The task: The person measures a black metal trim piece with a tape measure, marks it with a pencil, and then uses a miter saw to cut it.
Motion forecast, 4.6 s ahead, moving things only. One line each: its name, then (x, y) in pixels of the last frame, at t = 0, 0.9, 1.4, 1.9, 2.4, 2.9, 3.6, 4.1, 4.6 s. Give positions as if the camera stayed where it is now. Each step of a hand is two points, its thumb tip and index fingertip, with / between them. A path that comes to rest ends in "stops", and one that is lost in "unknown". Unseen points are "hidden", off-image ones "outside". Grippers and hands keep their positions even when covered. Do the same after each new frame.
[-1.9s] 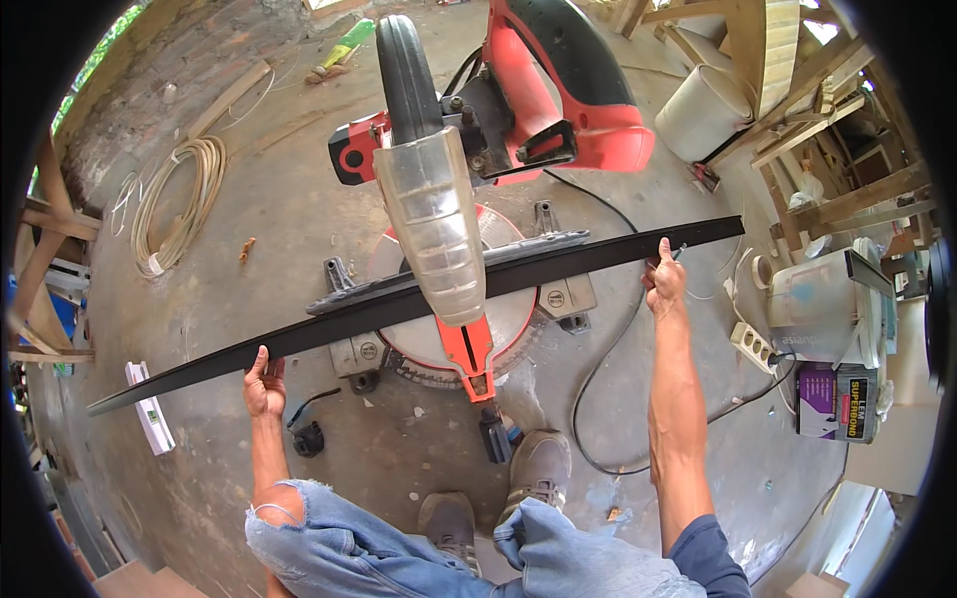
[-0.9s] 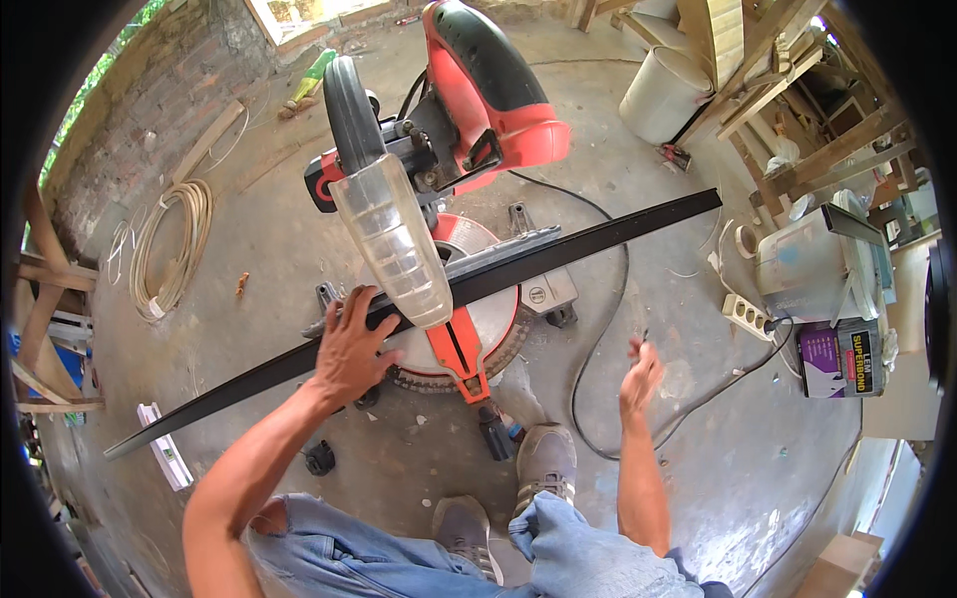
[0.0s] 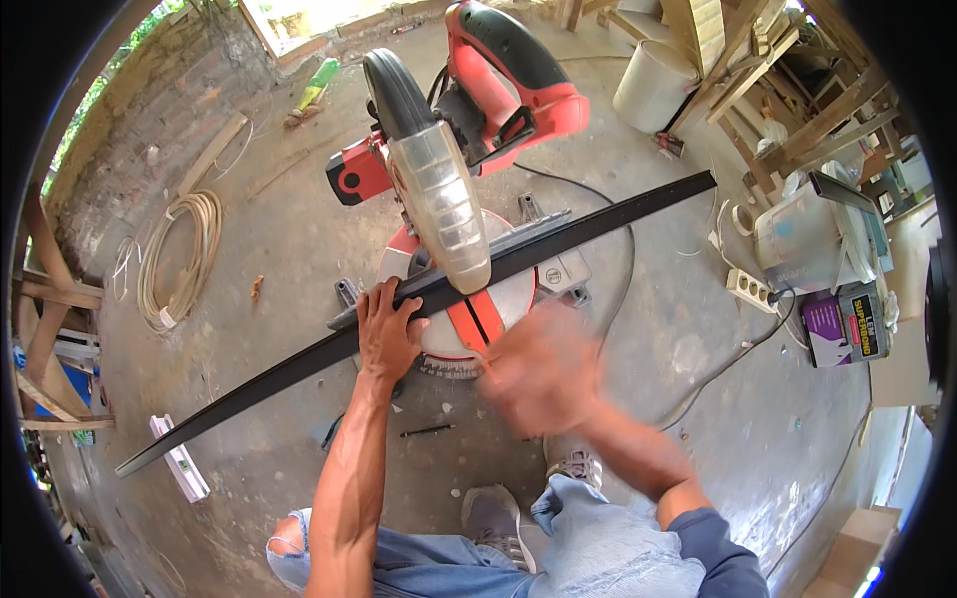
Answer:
red and black miter saw: (456, 157) (463, 249) (468, 256) (471, 263) (474, 268) stops
right hand: (456, 400)/(458, 394) (547, 292)/(552, 208) (563, 313)/(557, 228) (566, 324)/(557, 240) (565, 329)/(566, 244) (566, 331)/(561, 244) (560, 325)/(573, 235) stops

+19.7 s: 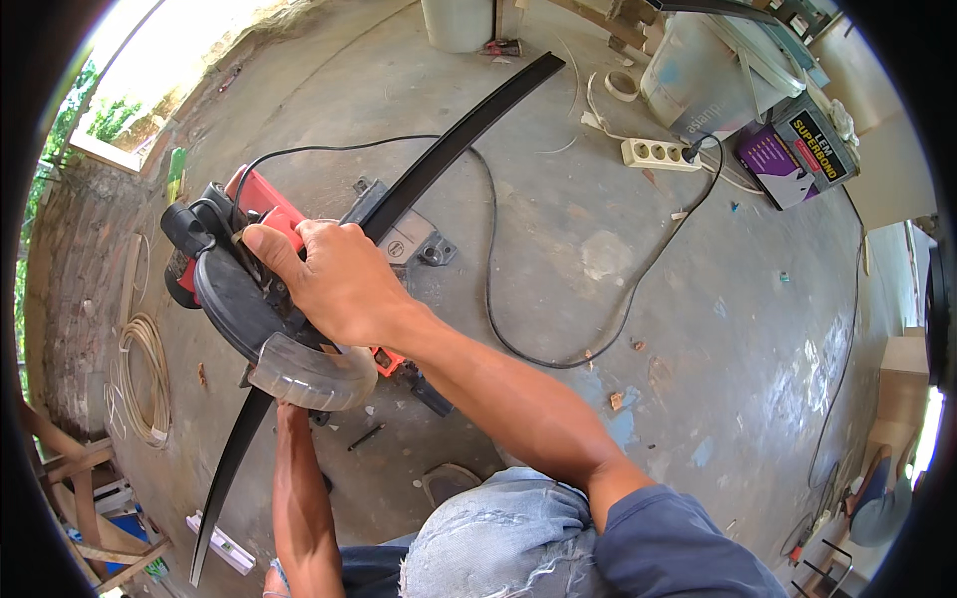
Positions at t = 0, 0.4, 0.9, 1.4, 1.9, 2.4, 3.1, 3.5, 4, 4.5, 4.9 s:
right hand: (249, 232)/(312, 268) (249, 233)/(314, 268) (253, 233)/(311, 270) (253, 234)/(314, 271) (252, 236)/(317, 274) (256, 237)/(318, 269) (262, 238)/(321, 272) (265, 240)/(323, 271) (268, 243)/(323, 272) (261, 239)/(322, 270) (259, 239)/(322, 270)

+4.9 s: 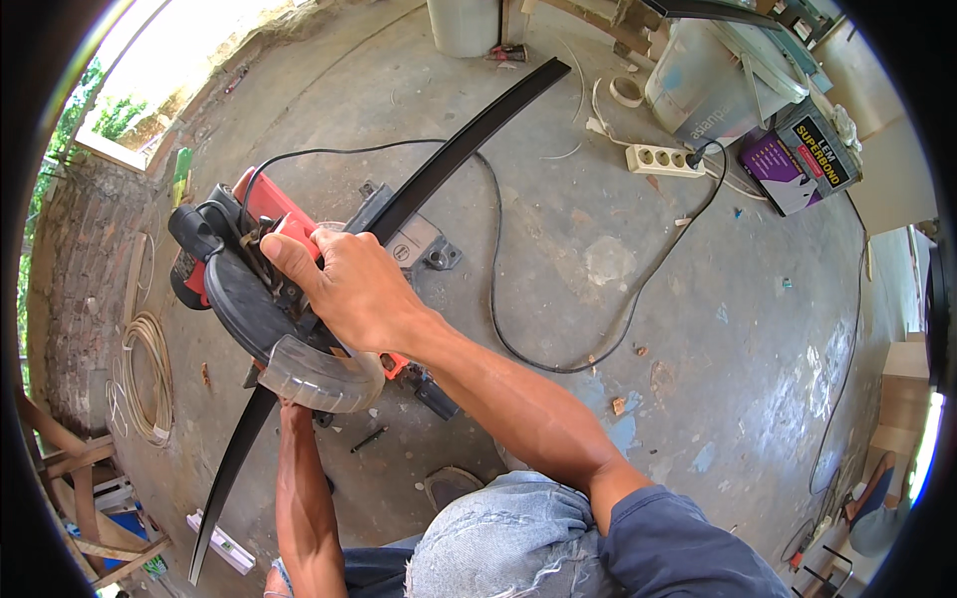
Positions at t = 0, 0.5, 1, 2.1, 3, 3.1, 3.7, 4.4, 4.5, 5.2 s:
left hand: (276, 358)/(299, 347) (276, 361)/(297, 351) (320, 367)/(314, 354) (279, 366)/(297, 350) (322, 361)/(310, 350) stops
right hand: (267, 242)/(328, 273) (264, 240)/(321, 276) (264, 242)/(324, 273) (265, 242)/(324, 276) (275, 240)/(326, 277) (275, 240)/(325, 277) (285, 250)/(324, 268) stops

